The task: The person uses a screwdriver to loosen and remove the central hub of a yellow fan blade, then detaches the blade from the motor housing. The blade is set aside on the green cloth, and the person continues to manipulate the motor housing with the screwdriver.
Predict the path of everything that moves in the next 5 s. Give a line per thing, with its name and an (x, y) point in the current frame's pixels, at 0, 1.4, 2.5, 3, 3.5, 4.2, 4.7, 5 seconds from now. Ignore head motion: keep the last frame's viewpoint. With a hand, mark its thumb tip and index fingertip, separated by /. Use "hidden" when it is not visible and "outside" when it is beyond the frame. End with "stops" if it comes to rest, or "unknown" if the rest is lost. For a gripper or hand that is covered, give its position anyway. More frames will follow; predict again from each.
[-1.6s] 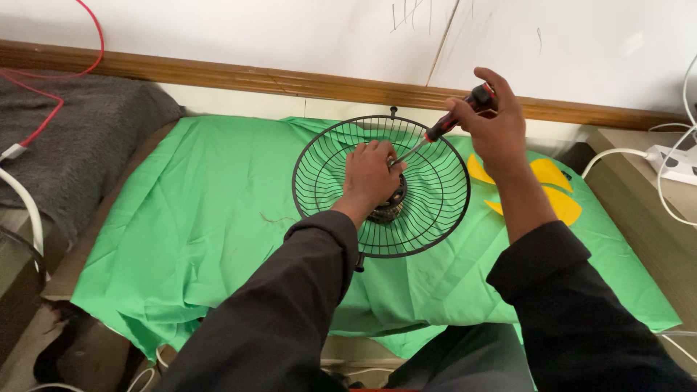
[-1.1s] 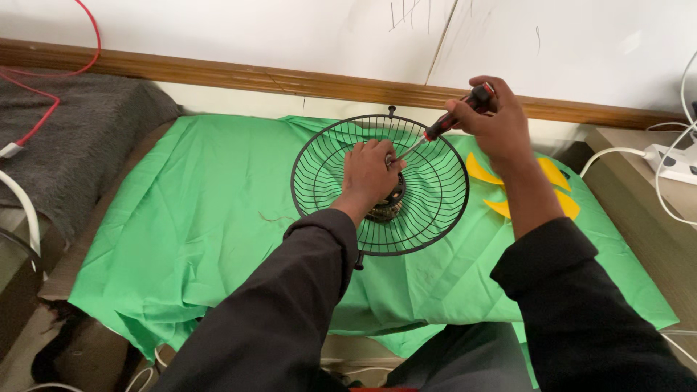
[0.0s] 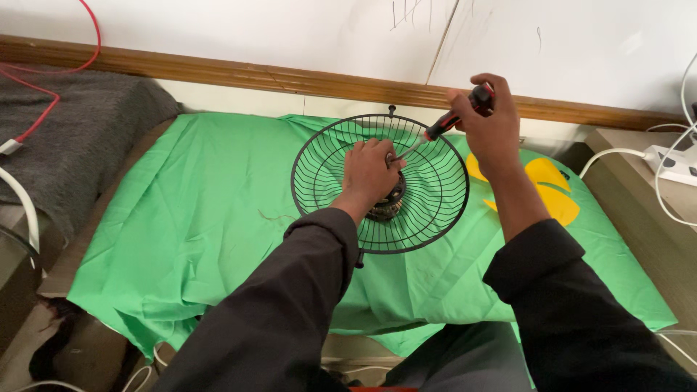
red and black screwdriver: (443, 124) (448, 129) (436, 122) stops
left hand: (404, 162)/(392, 161) (406, 169)/(394, 163) (407, 182)/(372, 158) (404, 183)/(378, 161) (403, 178)/(389, 161) (402, 177)/(391, 158) (397, 179)/(391, 156) (395, 179)/(390, 158)
right hand: (448, 99)/(470, 80) (457, 112)/(483, 85) (454, 102)/(471, 69) (447, 99)/(462, 63) (449, 102)/(463, 69) (440, 103)/(463, 65) (436, 100)/(458, 66) (449, 104)/(464, 66)

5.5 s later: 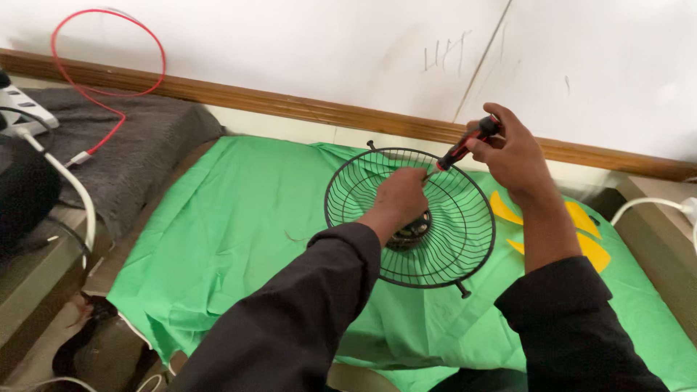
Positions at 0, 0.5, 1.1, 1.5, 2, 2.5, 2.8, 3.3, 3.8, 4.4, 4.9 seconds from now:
left hand: (419, 191)/(421, 184) (419, 192)/(423, 179) (418, 193)/(423, 182) (416, 194)/(421, 172) (424, 187)/(421, 175) (422, 189)/(420, 171) (427, 201)/(418, 177) (424, 209)/(405, 192) (422, 211)/(406, 193) (421, 206)/(409, 188) (419, 206)/(410, 193)

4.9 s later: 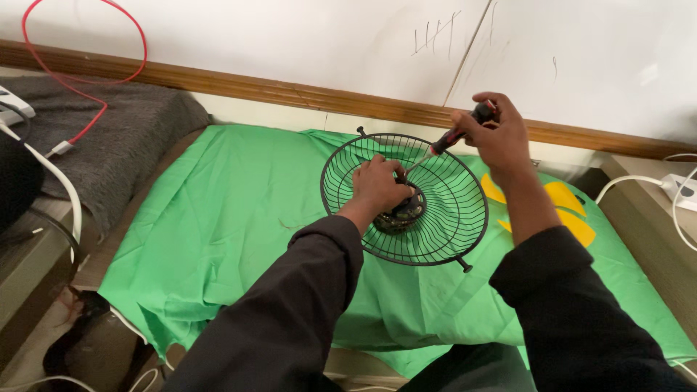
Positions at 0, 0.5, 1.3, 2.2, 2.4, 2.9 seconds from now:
left hand: (411, 194)/(402, 181) (412, 195)/(404, 180) (414, 195)/(401, 173) (414, 197)/(398, 179) (409, 186)/(408, 172) (400, 182)/(402, 174)

